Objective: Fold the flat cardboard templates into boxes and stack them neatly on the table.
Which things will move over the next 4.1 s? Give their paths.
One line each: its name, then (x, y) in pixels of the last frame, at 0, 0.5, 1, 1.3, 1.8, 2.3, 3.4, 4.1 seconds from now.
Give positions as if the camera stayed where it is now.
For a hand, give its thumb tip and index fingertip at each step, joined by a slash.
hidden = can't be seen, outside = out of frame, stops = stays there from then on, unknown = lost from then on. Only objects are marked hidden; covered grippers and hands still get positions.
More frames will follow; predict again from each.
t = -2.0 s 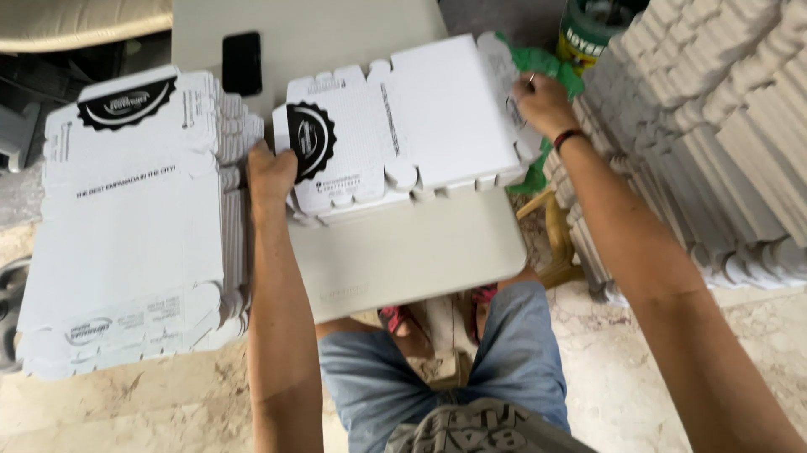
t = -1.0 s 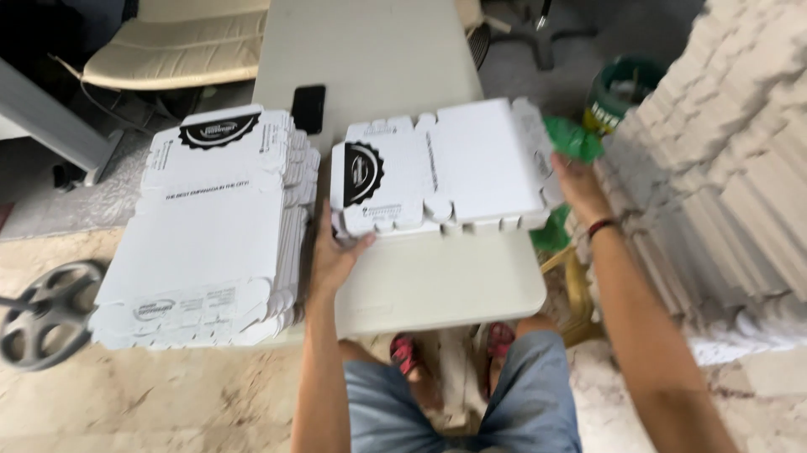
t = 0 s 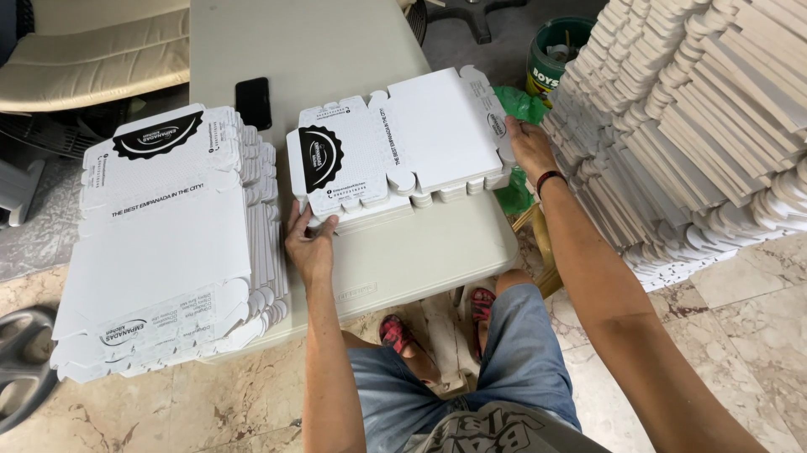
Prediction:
bundle of flat white box templates: (401, 141) (394, 148) (394, 147) (395, 144) (413, 159) (410, 172) (402, 142) (402, 142)
left hand: (337, 219)/(311, 204) (334, 223)/(306, 210) (331, 221)/(302, 208) (333, 220)/(299, 203) (303, 172)/(282, 179) (326, 186)/(273, 174) (272, 326)/(230, 265) (193, 313)/(198, 268)
right hand: (510, 111)/(510, 126) (494, 126)/(500, 135) (488, 113)/(500, 130) (492, 116)/(501, 130) (488, 107)/(521, 112) (475, 108)/(506, 125) (487, 245)/(486, 223) (469, 245)/(471, 225)

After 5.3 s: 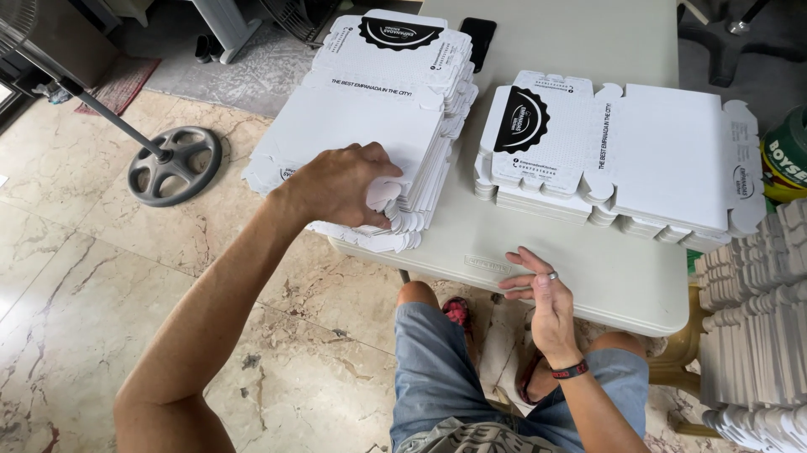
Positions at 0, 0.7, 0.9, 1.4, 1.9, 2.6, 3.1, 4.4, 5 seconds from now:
bundle of flat white box templates: (359, 113) (366, 109) (377, 113) (442, 207) (532, 207) (610, 174) (636, 184) (633, 277) (506, 355)
left hand: (388, 226)/(397, 177) (389, 192)/(397, 158) (420, 207)/(408, 175) (457, 148)/(442, 92) (410, 108)/(400, 81) (481, 161)/(464, 134) (491, 171)/(461, 110) (485, 240)/(450, 233) (405, 321)/(407, 319)
right hand: (543, 276)/(520, 251) (473, 206)/(429, 198) (481, 139)/(413, 161) (494, 229)/(486, 202) (606, 283)/(602, 264) (733, 170)/(778, 135) outside (748, 290)/(777, 319) (577, 306)/(593, 285)

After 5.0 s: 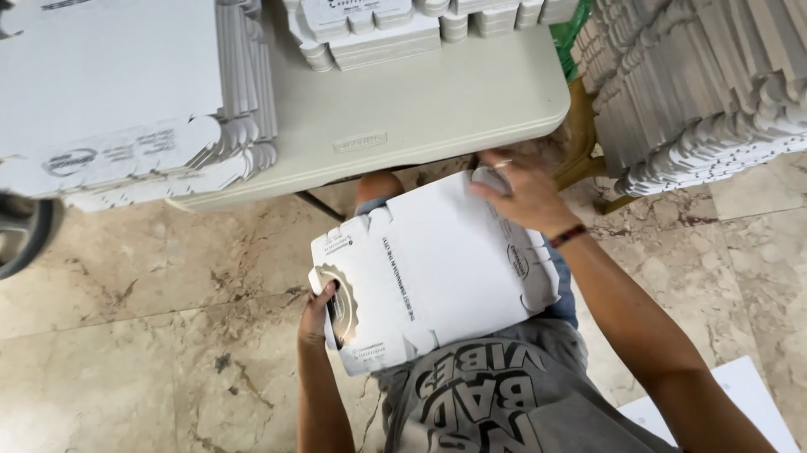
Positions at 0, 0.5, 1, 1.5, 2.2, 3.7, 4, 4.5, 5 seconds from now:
bundle of flat white box templates: (431, 271) (435, 290) (441, 284) (441, 278) (443, 275) (434, 272) stops
left hand: (335, 279)/(338, 275) (333, 294)/(316, 287) (374, 243)/(397, 256) (344, 212)/(368, 239) (337, 229)/(364, 261) (339, 228)/(365, 259) (337, 229)/(364, 258) (339, 227)/(367, 252) (341, 226)/(368, 252)
right hand: (476, 188)/(483, 159) (440, 195)/(475, 211) (415, 271)/(457, 238) (451, 218)/(439, 180) (490, 254)/(469, 248) (483, 267)/(460, 234) (479, 253)/(459, 229) (482, 271)/(455, 227) (470, 232)/(452, 227)

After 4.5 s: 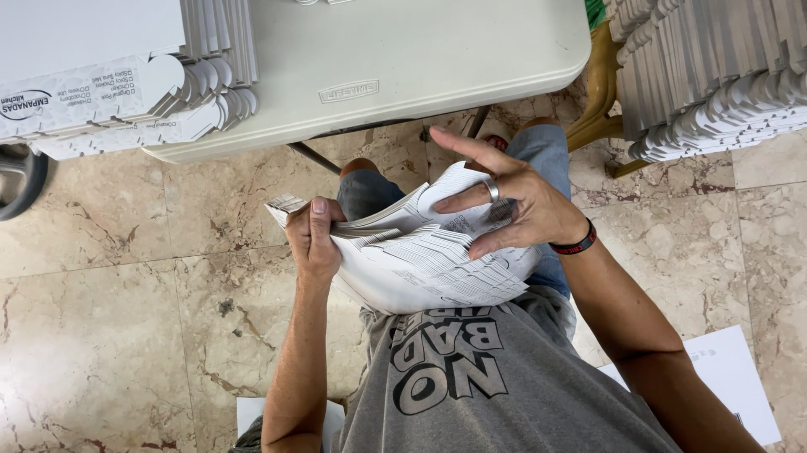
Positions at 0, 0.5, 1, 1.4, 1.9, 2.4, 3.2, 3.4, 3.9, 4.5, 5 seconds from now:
right hand: (467, 260)/(441, 210) (459, 213)/(437, 208) (459, 253)/(437, 208) (455, 219)/(442, 183) (454, 264)/(433, 208) (453, 221)/(434, 218) (446, 223)/(448, 188) (444, 223)/(422, 216) (444, 257)/(424, 214) (421, 236)/(416, 224) (436, 258)/(421, 218)

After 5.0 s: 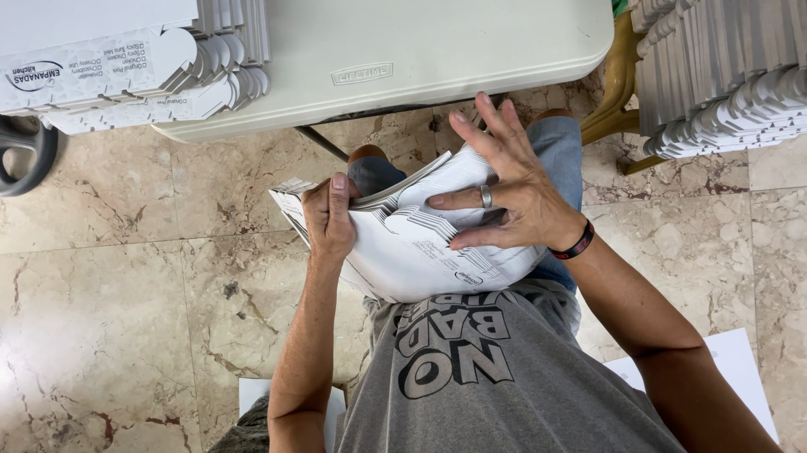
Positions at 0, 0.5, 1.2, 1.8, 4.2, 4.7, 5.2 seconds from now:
bundle of flat white box templates: (414, 239) (416, 228) (366, 196) (468, 222) (459, 227) stops
thin bunch of white box templates: hidden hidden (479, 218) outside outside stops
left hand: (339, 179)/(359, 204) (388, 104)/(385, 140) (489, 169)/(490, 146) outside (297, 237)/(342, 185) (340, 227)/(365, 191) (365, 201)/(366, 184)
right hand: (445, 242)/(432, 200) (470, 186)/(482, 151) (553, 206)/(548, 186) (517, 205)/(507, 192) unknown

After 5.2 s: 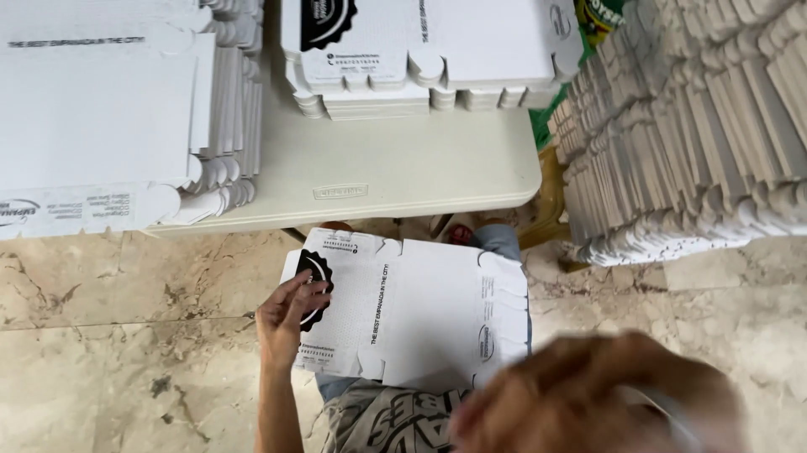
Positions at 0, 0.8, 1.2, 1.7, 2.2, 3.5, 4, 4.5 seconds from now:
bundle of flat white box templates: (406, 312) (425, 312) (461, 277) (454, 281) (444, 282) (434, 1) outside (426, 5)
left hand: (307, 290)/(311, 272) (318, 277)/(306, 256) (308, 300)/(301, 268) (327, 295)/(297, 250) (324, 302)/(303, 280) outside (325, 103)/(270, 51) (322, 110)/(280, 78)
right hand: (287, 189)/(286, 143) (517, 278)/(529, 263) (574, 289)/(597, 259) (561, 295)/(580, 278) (565, 289)/(574, 265) outside (551, 85)/(589, 98) (547, 93)/(580, 101)

